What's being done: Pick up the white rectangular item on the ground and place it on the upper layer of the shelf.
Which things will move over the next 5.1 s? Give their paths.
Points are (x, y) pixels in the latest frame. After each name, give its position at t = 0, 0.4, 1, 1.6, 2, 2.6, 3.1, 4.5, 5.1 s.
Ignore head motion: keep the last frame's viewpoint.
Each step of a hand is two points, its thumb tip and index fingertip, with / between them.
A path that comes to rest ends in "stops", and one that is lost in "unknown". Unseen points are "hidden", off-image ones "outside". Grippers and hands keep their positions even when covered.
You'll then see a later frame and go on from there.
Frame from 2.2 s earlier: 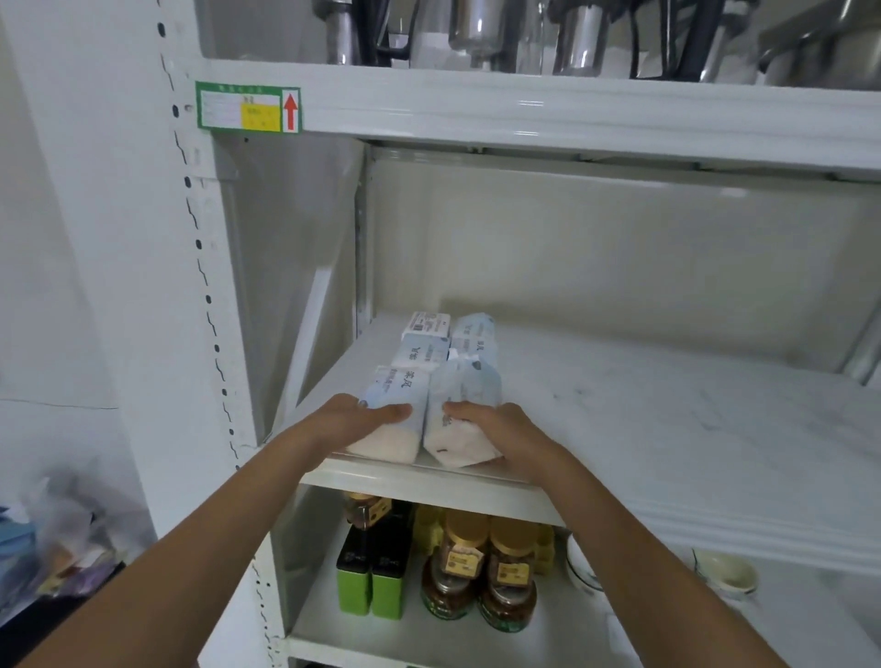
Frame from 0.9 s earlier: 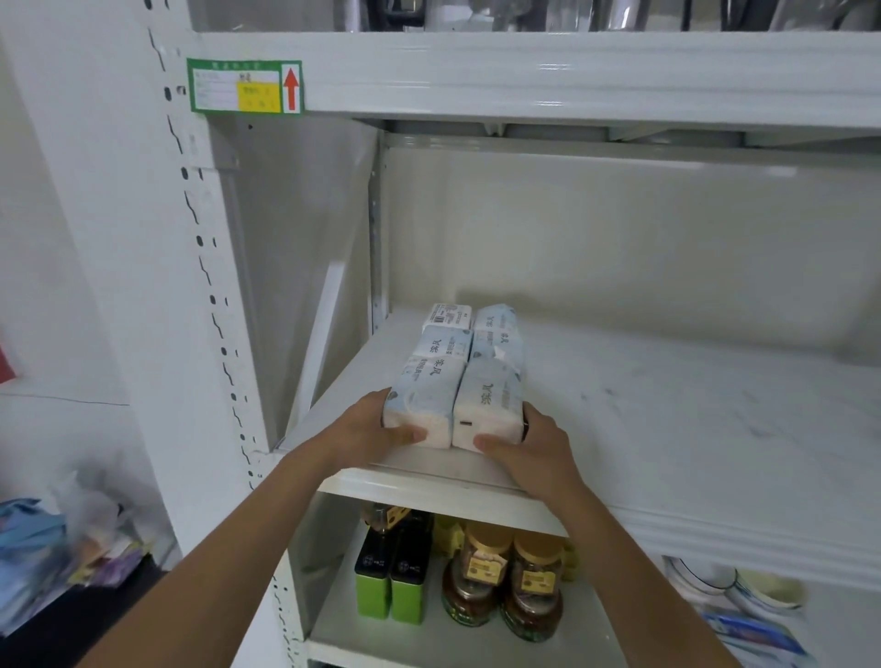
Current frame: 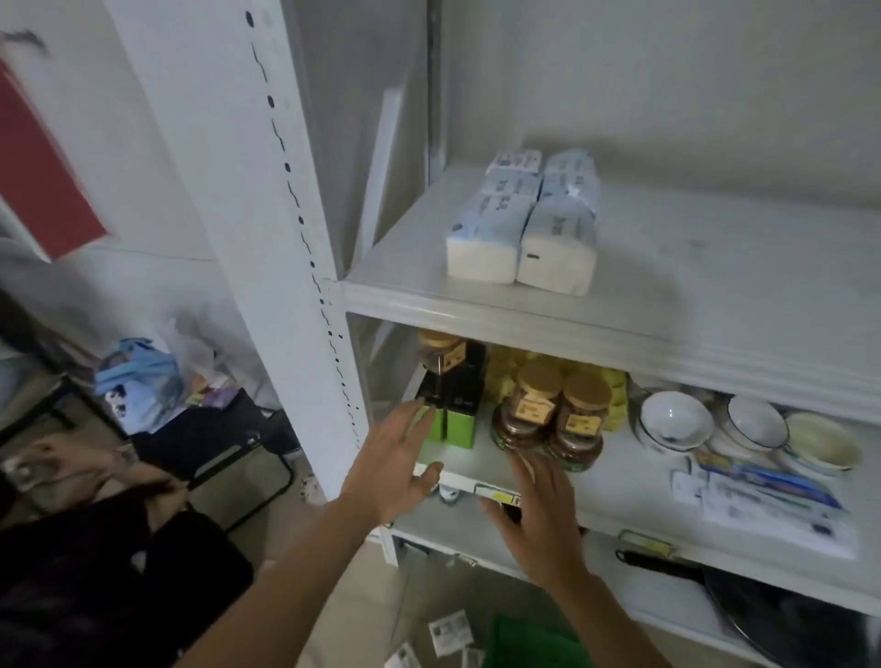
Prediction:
white tissue pack with barcode: (402, 658) (402, 658) (402, 658) (402, 658) (409, 650) (409, 665) outside (404, 522) (553, 408)
white tissue pack with barcode: hidden outside outside outside outside outside outside (486, 580) (687, 463)
left hand: (441, 462)/(431, 408) (429, 630)/(422, 572) outside outside outside outside outside (428, 560)/(424, 529) (560, 444)/(547, 404)
right hand: (484, 492)/(507, 456) (477, 654)/(489, 624) outside outside outside outside outside (465, 553)/(475, 554) (681, 415)/(647, 417)

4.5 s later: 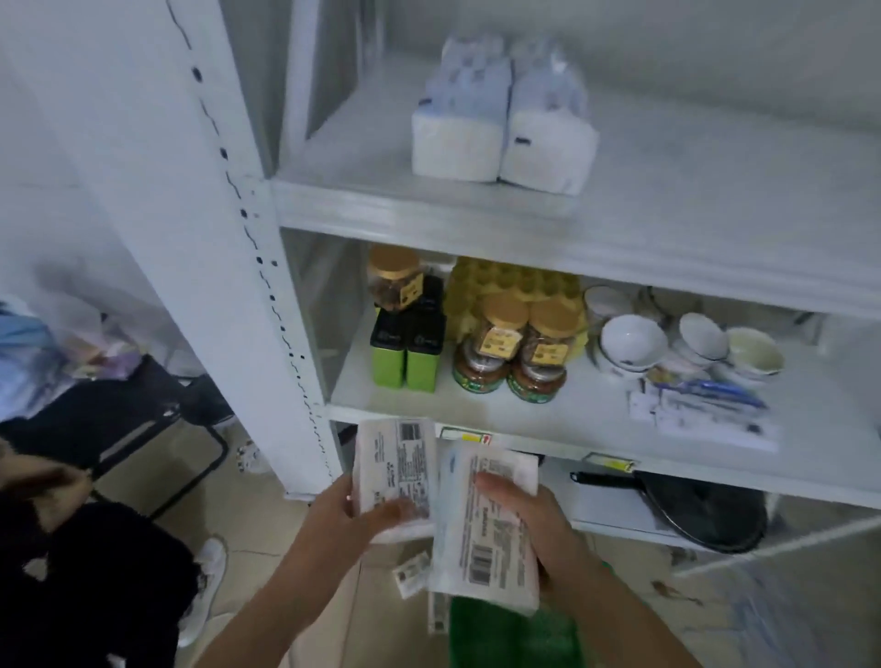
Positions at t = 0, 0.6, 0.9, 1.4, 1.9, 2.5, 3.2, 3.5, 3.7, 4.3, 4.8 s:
white tissue pack with barcode: (396, 477) (571, 312) (723, 212) (670, 152) (669, 165) (654, 140) (599, 90) (606, 80) (601, 86) stops
white tissue pack with barcode: (486, 525) (729, 364) outside (741, 186) (760, 172) (748, 146) (660, 97) stops
left hand: (414, 514)/(405, 481) (617, 351)/(563, 315) (826, 231)/(688, 207) (719, 144)/(693, 135) (690, 191)/(671, 119) (693, 206)/(681, 155) (636, 112)/(614, 87) (636, 82)/(616, 65) (653, 69)/(631, 57) (557, 138)/(543, 126) (399, 311)/(389, 277)
right hand: (463, 500)/(467, 498) (751, 303)/(683, 318) outside (793, 123)/(769, 151) (782, 178)/(816, 144) (754, 210)/(793, 130) (674, 148)/(680, 98) (684, 141)/(691, 74) (696, 151)/(702, 103) (649, 183)/(643, 166) (473, 316)/(487, 291)

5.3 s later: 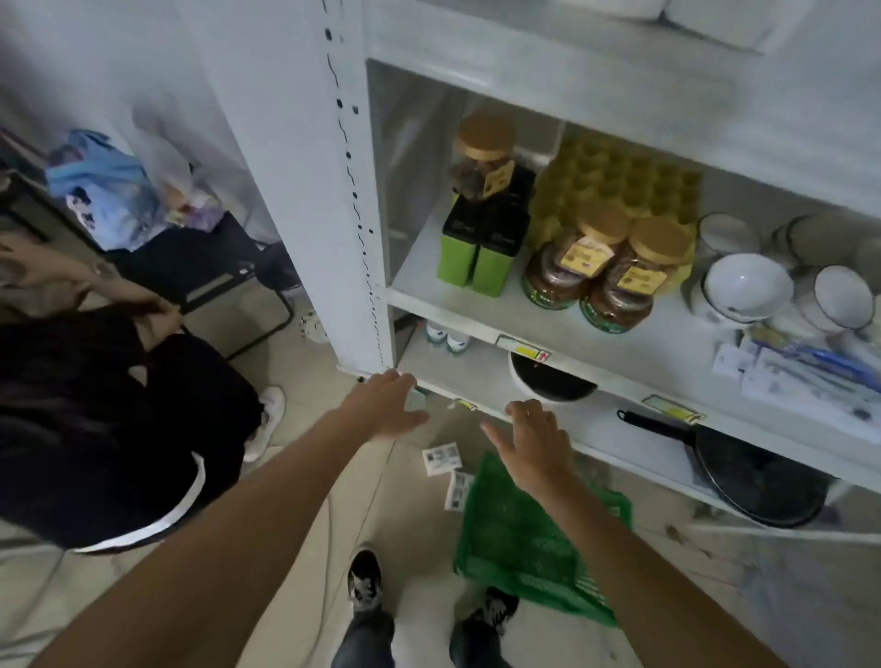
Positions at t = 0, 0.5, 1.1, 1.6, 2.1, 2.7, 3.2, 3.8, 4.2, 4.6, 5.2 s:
white tissue pack with barcode: (442, 459) (442, 459) (442, 459) (444, 457) (437, 464) (414, 469) (410, 434) (375, 398) (384, 358) (611, 249) outside
white tissue pack with barcode: (460, 492) (460, 492) (460, 492) (458, 488) (452, 494) (449, 473) (452, 433) (463, 406) (502, 358) (756, 258) outside
left hand: (427, 414)/(413, 382) (416, 474)/(407, 453) (426, 482)/(411, 478) (442, 467)/(430, 444) (435, 487)/(419, 461) (420, 492)/(405, 485) (424, 461)/(414, 456) (407, 422)/(392, 416) (428, 382)/(414, 358) (608, 305)/(573, 261) outside
right hand: (485, 420)/(507, 411) (443, 492)/(456, 504) (439, 484)/(449, 479) (451, 478)/(478, 467) (450, 493)/(470, 480) (444, 469)/(450, 469) (447, 431)/(452, 425) (451, 398)/(460, 391) (485, 339)/(498, 323) (719, 225)/(731, 196) outside

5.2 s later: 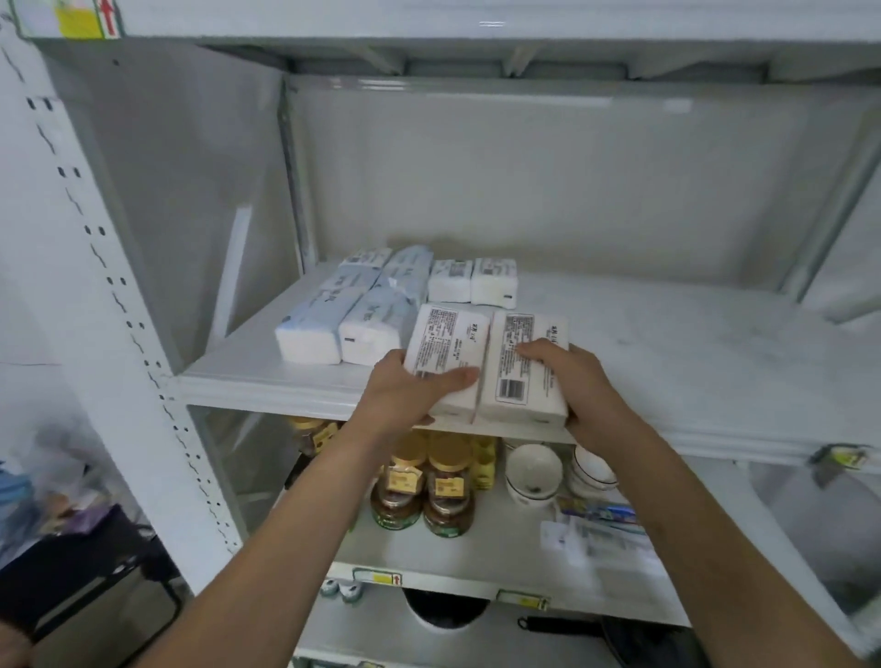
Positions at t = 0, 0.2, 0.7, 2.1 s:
white tissue pack with barcode: (447, 358) (455, 342) (457, 348) (445, 297)
white tissue pack with barcode: (524, 366) (524, 354) (523, 355) (491, 305)
left hand: (477, 371)/(455, 362) (484, 353)/(453, 340) (464, 357)/(448, 325) (472, 341)/(456, 314)
right hand: (516, 350)/(517, 345) (512, 334)/(509, 336) (532, 312)/(538, 337) (483, 349)/(492, 298)

